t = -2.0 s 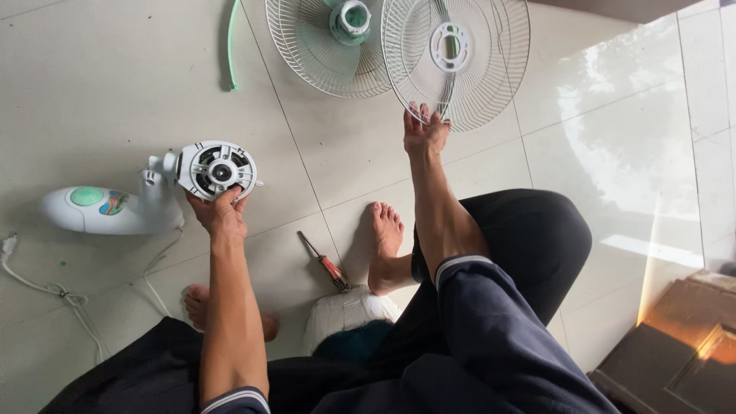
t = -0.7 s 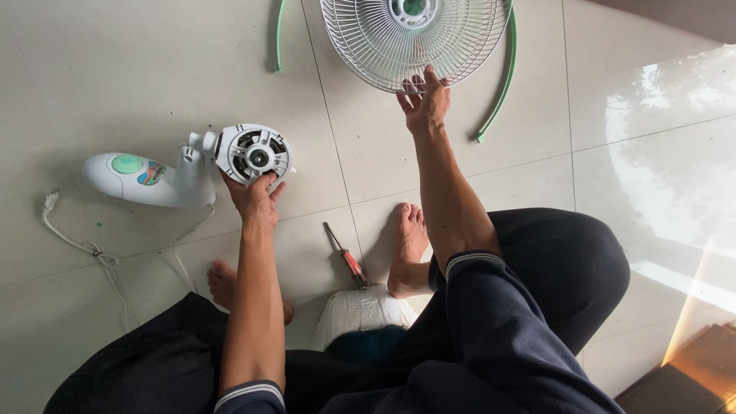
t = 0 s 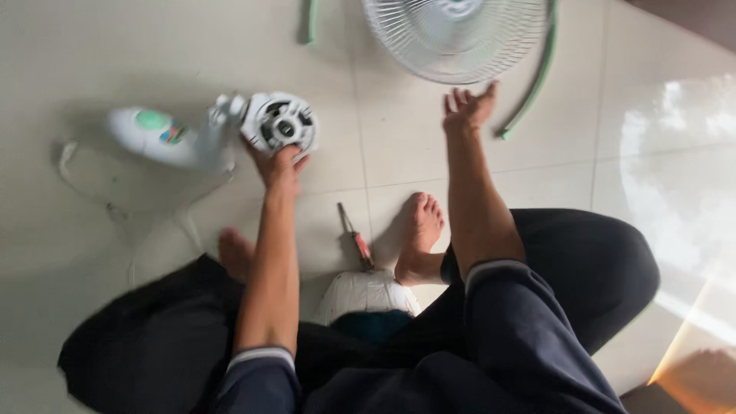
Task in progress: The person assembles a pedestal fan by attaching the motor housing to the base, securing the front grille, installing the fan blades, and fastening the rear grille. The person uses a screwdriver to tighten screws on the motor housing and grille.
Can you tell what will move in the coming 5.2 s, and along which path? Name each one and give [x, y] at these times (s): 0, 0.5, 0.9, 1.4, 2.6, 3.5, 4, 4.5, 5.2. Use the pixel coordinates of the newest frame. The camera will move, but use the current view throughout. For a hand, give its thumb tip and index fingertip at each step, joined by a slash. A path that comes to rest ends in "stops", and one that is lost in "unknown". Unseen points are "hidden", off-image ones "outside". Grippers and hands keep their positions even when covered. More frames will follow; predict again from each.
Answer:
white fan motor housing with stand: [281, 125] [264, 136] [278, 129] [294, 130] [290, 131] [308, 127] [296, 126] stops
white power cord with plug: [117, 214] [117, 214] [117, 214] [117, 214] [117, 214] [106, 217] [122, 210] [127, 184] [159, 194]
left hand: [296, 152]/[243, 132] [209, 179]/[227, 181] [202, 180]/[228, 172] [198, 146]/[214, 139] [275, 146]/[267, 138] [213, 174]/[203, 165] [189, 212]/[188, 211] [117, 189]/[104, 189] [196, 227]/[181, 219]
right hand: [496, 85]/[488, 89] [305, 155]/[293, 87] [278, 137]/[273, 86] [279, 144]/[299, 93] [299, 160]/[314, 95] [321, 177]/[322, 176] [293, 164]/[301, 95] [296, 162]/[307, 97] [299, 162]/[313, 95]

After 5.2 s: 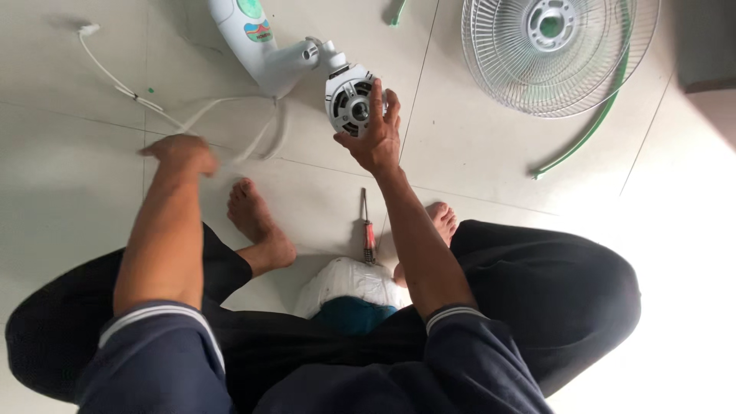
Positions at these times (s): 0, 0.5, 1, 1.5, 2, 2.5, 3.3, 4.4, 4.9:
red-handled screwdriver: [368, 230] [368, 230] [368, 230] [368, 230] [368, 230] [403, 184] [375, 91] [392, 96] [394, 149]
white power cord with plug: [178, 124] [148, 115] stops
left hand: [208, 171]/[192, 157] [293, 106]/[268, 36] [367, 140]/[330, 62] [366, 141]/[334, 67] [363, 143]/[332, 67] [364, 143]/[330, 69] [359, 134]/[342, 70] [347, 62]/[335, 87] [301, 74]/[309, 91]
right hand: [341, 142]/[383, 82] [382, 136]/[398, 102] [405, 144]/[409, 126] [462, 155]/[461, 146] [373, 219]/[388, 223] [401, 181]/[397, 182] [387, 113]/[374, 85] [399, 110]/[379, 85] [397, 162]/[384, 140]

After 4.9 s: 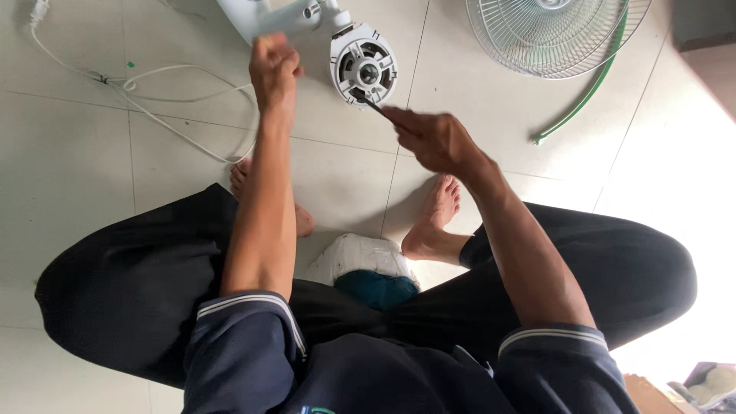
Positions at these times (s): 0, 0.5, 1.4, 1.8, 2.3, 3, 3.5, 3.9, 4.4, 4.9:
red-handled screwdriver: [393, 117] [400, 109] [397, 110] [386, 94] [384, 93] [387, 103] [390, 99] [388, 96] [393, 108] [392, 102]
left hand: [292, 43]/[301, 62] [346, 90]/[315, 75] [346, 88]/[325, 62] [345, 87]/[324, 63] [345, 84]/[324, 61] [347, 85]/[326, 63] [345, 84]/[325, 62] [345, 85]/[329, 62] [345, 83]/[326, 62] [348, 89]/[327, 67]
right hand: [396, 131]/[383, 107] [412, 127]/[398, 104] [400, 111]/[412, 101] [401, 126]/[400, 112] [386, 98]/[400, 92] [393, 123]/[401, 95] [392, 121]/[401, 92] [391, 115]/[399, 101] [401, 123]/[400, 104] [402, 133]/[405, 106]

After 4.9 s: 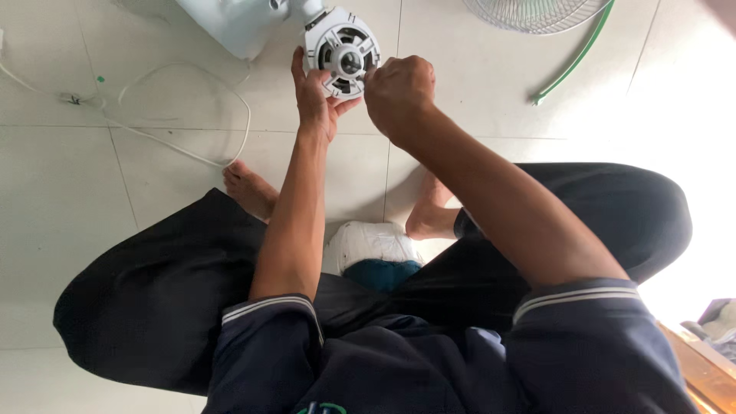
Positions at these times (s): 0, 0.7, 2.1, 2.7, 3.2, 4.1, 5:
red-handled screwdriver: [374, 77] [389, 68] [381, 54] [388, 55] [381, 56] [383, 52] [372, 57]
left hand: [326, 69]/[300, 48] [324, 70]/[298, 44] [333, 70]/[308, 33] stops
right hand: [389, 110]/[388, 79] [411, 88]/[407, 84] [405, 62]/[399, 47] [403, 57]/[395, 50] [387, 57]/[377, 46] [389, 55]/[384, 38] [406, 90]/[405, 74]

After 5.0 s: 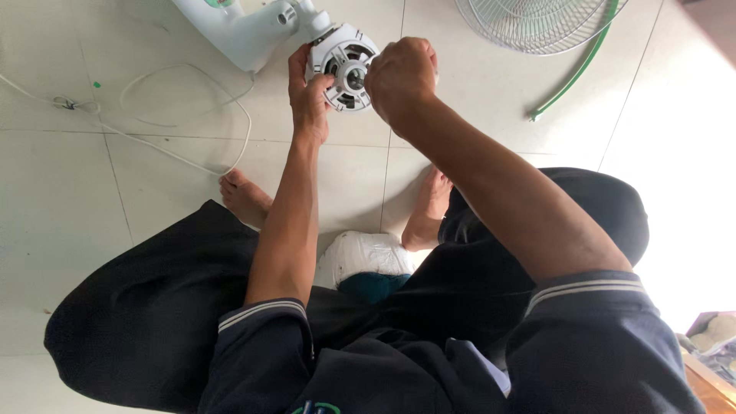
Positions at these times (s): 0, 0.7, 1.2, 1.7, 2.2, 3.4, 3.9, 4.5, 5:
white fan motor housing with stand: [345, 70] [342, 66] [343, 64] [342, 66] [340, 65] [340, 63] [335, 61] [344, 55] [342, 54]
red-handled screwdriver: [371, 70] [352, 78] [352, 82] [349, 85] [348, 81] [339, 94] [341, 84] [347, 93] [345, 84]
left hand: [326, 80]/[309, 44] [330, 80]/[310, 41] [327, 80]/[307, 37] [327, 80]/[305, 38] [326, 77]/[302, 36] [323, 75]/[301, 34] [324, 82]/[295, 34] [351, 83]/[305, 31] [357, 80]/[304, 32]
right hand: [404, 103]/[404, 87] [381, 105]/[370, 88] [371, 99]/[373, 91] [363, 105]/[369, 90] [361, 94]/[340, 57] [354, 108]/[336, 105] [350, 97]/[343, 67] [347, 108]/[348, 84] [344, 95]/[354, 65]

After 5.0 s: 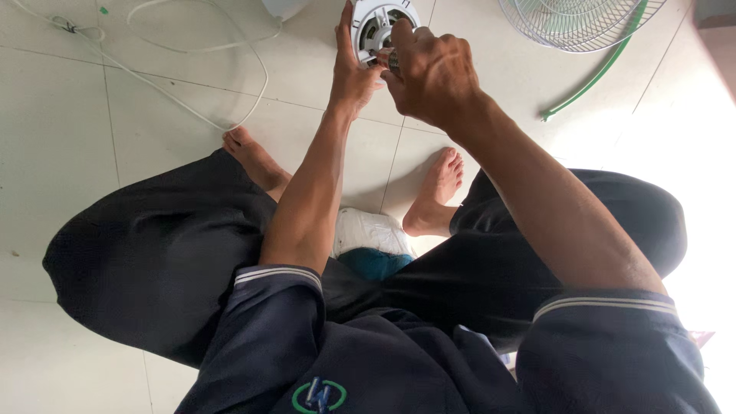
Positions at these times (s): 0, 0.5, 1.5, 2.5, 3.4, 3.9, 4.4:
white wire rear fan grille: [581, 9] [581, 9] [581, 9] [581, 9] outside outside [481, 30]
white fan motor housing with stand: [384, 33] [380, 44] [383, 46] [381, 50] [367, 51] [367, 58] [375, 54]
red-handled screwdriver: [388, 60] [400, 64] [420, 111] [400, 131] stops
left hand: [395, 61]/[351, 4] [385, 75]/[349, 13] [380, 77]/[351, 20] [378, 80]/[350, 22] [364, 83]/[338, 25] [363, 84]/[333, 25] [317, 58]/[313, 54]
right hand: [388, 68]/[405, 38] [411, 71]/[410, 50] [418, 130]/[427, 124] [438, 110]/[448, 111] [532, 41]/[527, 43] [527, 51]/[519, 43] [447, 121]/[443, 118]

